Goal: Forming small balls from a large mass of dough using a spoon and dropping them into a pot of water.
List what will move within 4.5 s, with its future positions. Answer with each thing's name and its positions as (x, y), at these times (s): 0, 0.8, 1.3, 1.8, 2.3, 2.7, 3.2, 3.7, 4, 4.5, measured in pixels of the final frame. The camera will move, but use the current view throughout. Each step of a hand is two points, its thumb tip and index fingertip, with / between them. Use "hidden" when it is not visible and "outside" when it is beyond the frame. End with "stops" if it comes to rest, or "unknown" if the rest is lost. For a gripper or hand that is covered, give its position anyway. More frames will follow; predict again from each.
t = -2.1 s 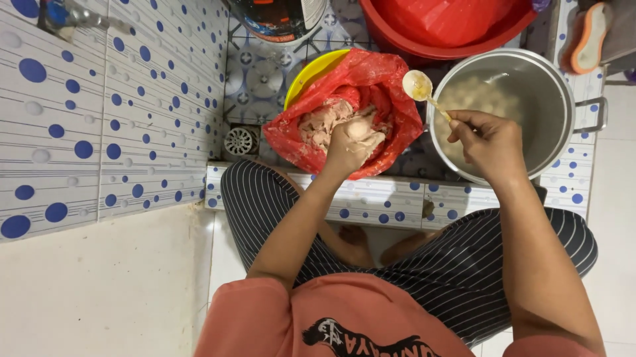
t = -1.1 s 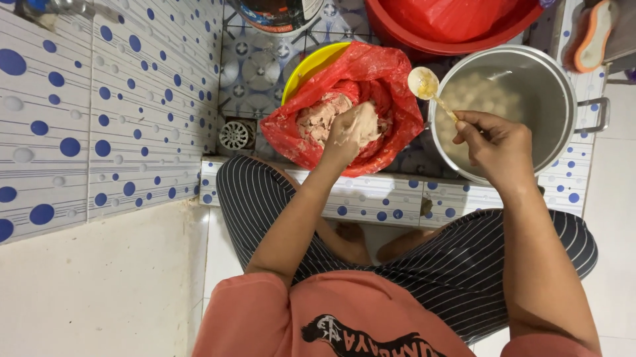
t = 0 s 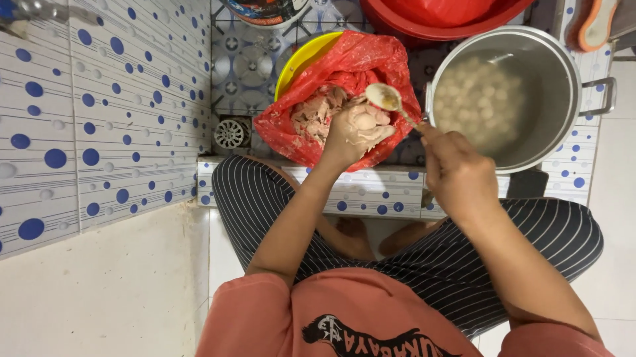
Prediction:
metal spoon: (392, 102) (373, 132) (467, 102) (386, 134) (375, 140) (425, 100) (437, 84) (438, 83) (434, 84) (418, 113)
mass of pinkish dough: (326, 119) (326, 113) (342, 110) (342, 112) (334, 113) (332, 115) (332, 117) (328, 117) stops
small dough ball: (364, 121) (359, 120) (458, 102) hidden hidden hidden hidden hidden hidden hidden
left hand: (392, 131)/(382, 115) (362, 127)/(359, 118) (358, 129)/(356, 129) (376, 116)/(360, 110) (365, 107)/(370, 114) (352, 124)/(362, 122) (386, 128)/(383, 137) (396, 137)/(371, 145) (387, 129)/(381, 121) (358, 112)/(362, 112)
right hand: (426, 140)/(419, 132) (398, 153)/(391, 144) (483, 121)/(480, 115) (418, 156)/(410, 152) (406, 155)/(396, 151) (460, 130)/(452, 120) (470, 118)/(462, 117) (471, 119)/(462, 112) (468, 119)/(460, 115) (452, 150)/(444, 136)

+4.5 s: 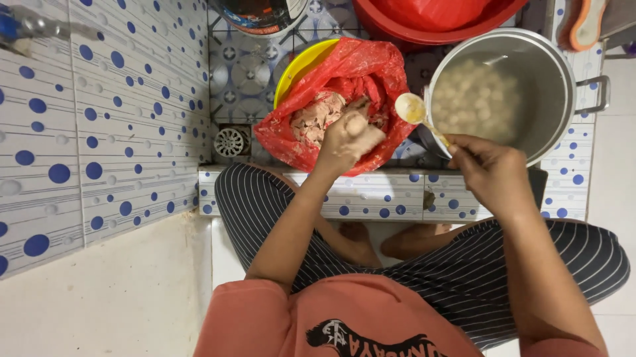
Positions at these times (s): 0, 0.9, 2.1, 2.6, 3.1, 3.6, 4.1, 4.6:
metal spoon: (418, 115) (410, 109) (376, 137) (467, 113) (457, 110) (511, 105) (536, 106) (552, 103)
mass of pinkish dough: (325, 119) (319, 118) (327, 116) (339, 113) (340, 121) stops
small dough ball: (355, 124) hidden (366, 127) (458, 106) hidden hidden hidden hidden
left hand: (357, 116)/(362, 115) (372, 118)/(373, 110) (367, 135)/(363, 132) (359, 132)/(357, 131) (324, 112)/(313, 116) (317, 134)/(321, 127) (317, 142)/(319, 128) (318, 134)/(318, 134)
right hand: (453, 151)/(444, 137) (439, 144)/(434, 133) (403, 162)/(396, 152) (478, 131)/(474, 125) (479, 123)/(473, 119) (542, 117)/(535, 111) (572, 134)/(564, 126) (588, 136)/(579, 126)

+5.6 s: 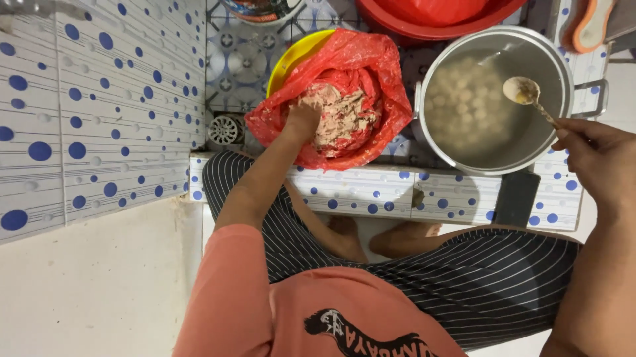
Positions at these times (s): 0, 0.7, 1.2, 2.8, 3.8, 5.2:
metal spoon: (530, 98) (531, 96) (536, 99) (620, 202) (452, 187) (416, 81)
mass of pinkish dough: (337, 113) (337, 114) (339, 114) (302, 148) (310, 136) (315, 101)
small dough ball: hidden hidden hidden hidden (286, 101) (330, 94)
left hand: (309, 127)/(318, 105) (309, 119)/(315, 113) (307, 140)/(312, 116) (296, 111)/(285, 102) (320, 104)/(307, 115) (348, 101)/(344, 94)
right hand: (563, 130)/(557, 121) (564, 131)/(558, 119) (570, 134)/(565, 123) (590, 250)/(577, 232) (466, 233)/(451, 220) (429, 117)/(417, 112)

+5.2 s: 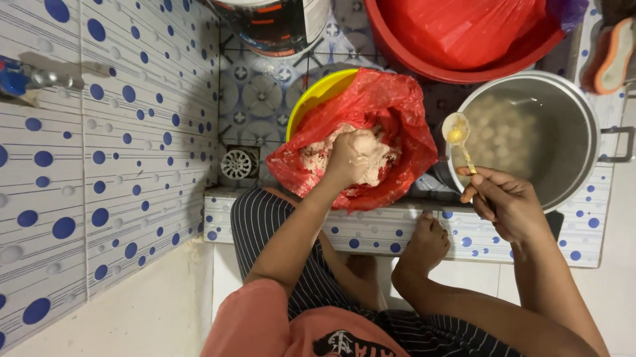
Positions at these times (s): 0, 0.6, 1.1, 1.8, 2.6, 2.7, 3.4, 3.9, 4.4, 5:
metal spoon: (460, 140) (457, 141) (452, 139) (439, 142) (387, 141) (384, 143) (445, 148) (505, 126) (486, 149) (493, 158)
mass of pinkish dough: (348, 151) (349, 152) (347, 152) (346, 151) (339, 153) (336, 153) (348, 144) (353, 148) (354, 153) (362, 152)
small dough ball: (364, 144) hidden hidden hidden (367, 151) (365, 149) (437, 134) hidden hidden hidden
left hand: (383, 151)/(378, 145) (387, 155)/(386, 141) (384, 147)/(373, 155) (389, 158)/(387, 156) (390, 155)/(382, 152) (384, 150)/(382, 147) (370, 157)/(367, 156) (344, 172)/(346, 158) (367, 153)/(371, 144) (367, 147)/(358, 137)
right hand: (476, 178)/(460, 170) (472, 179)/(457, 170) (469, 177)/(455, 169) (460, 177)/(454, 170) (433, 177)/(418, 164) (428, 179)/(414, 167) (468, 177)/(465, 168) (513, 160)/(508, 146) (508, 164)/(500, 160) (531, 176)/(532, 176)

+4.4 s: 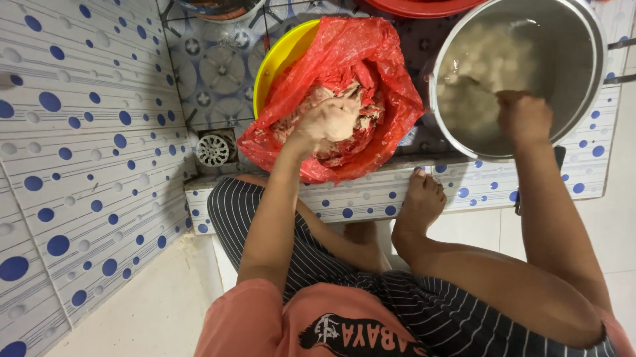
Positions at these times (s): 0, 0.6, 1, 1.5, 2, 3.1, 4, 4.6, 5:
metal spoon: (477, 86) (486, 95) (492, 102) (513, 82) (496, 79) (478, 80) (395, 98) (358, 101) (347, 102)
mass of pinkish dough: (329, 117) (336, 115) (342, 116) (334, 115) (326, 120) (311, 122) stops
left hand: (342, 115)/(346, 103) (341, 109)/(330, 98) (345, 123)/(334, 105) (332, 109)/(329, 103) (313, 101)/(320, 108) (350, 125)/(342, 111) (350, 126)/(344, 121) (350, 120)/(338, 105) (363, 119)/(353, 120)
right hand: (502, 100)/(494, 96) (529, 108)/(530, 108) (506, 125)/(500, 120) (547, 118)/(539, 111) (521, 119)/(518, 106) (502, 117)/(499, 110) (432, 131)/(426, 121) (405, 136)/(393, 128) (398, 137)/(385, 131)

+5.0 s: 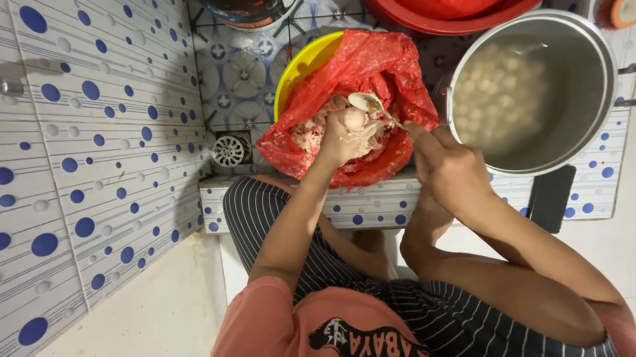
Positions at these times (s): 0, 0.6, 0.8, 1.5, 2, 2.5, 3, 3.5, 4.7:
metal spoon: (375, 106) (388, 132) (461, 104) (518, 82) (533, 76) (497, 73) (491, 74) (495, 76) (593, 61)
mass of pinkish dough: (331, 126) (335, 120) (353, 119) (357, 121) (355, 125) (347, 126) (337, 124) (333, 125) (362, 119)
small dough ball: (354, 119) (374, 121) (451, 88) hidden hidden hidden hidden hidden hidden
left hand: (385, 125)/(375, 126) (371, 122)/(369, 112) (360, 124)/(358, 121) (350, 137)/(333, 106) (365, 139)/(363, 115) (371, 123)/(369, 125) (375, 131)/(370, 116) (366, 125)/(368, 119) (364, 130)/(355, 124)
right hand: (422, 141)/(410, 135) (421, 153)/(415, 144) (486, 137)/(481, 127) (528, 114)/(523, 109) (538, 114)/(535, 109) (509, 114)/(510, 109) (504, 116)/(502, 112) (507, 117)/(505, 111) (585, 107)/(588, 96)

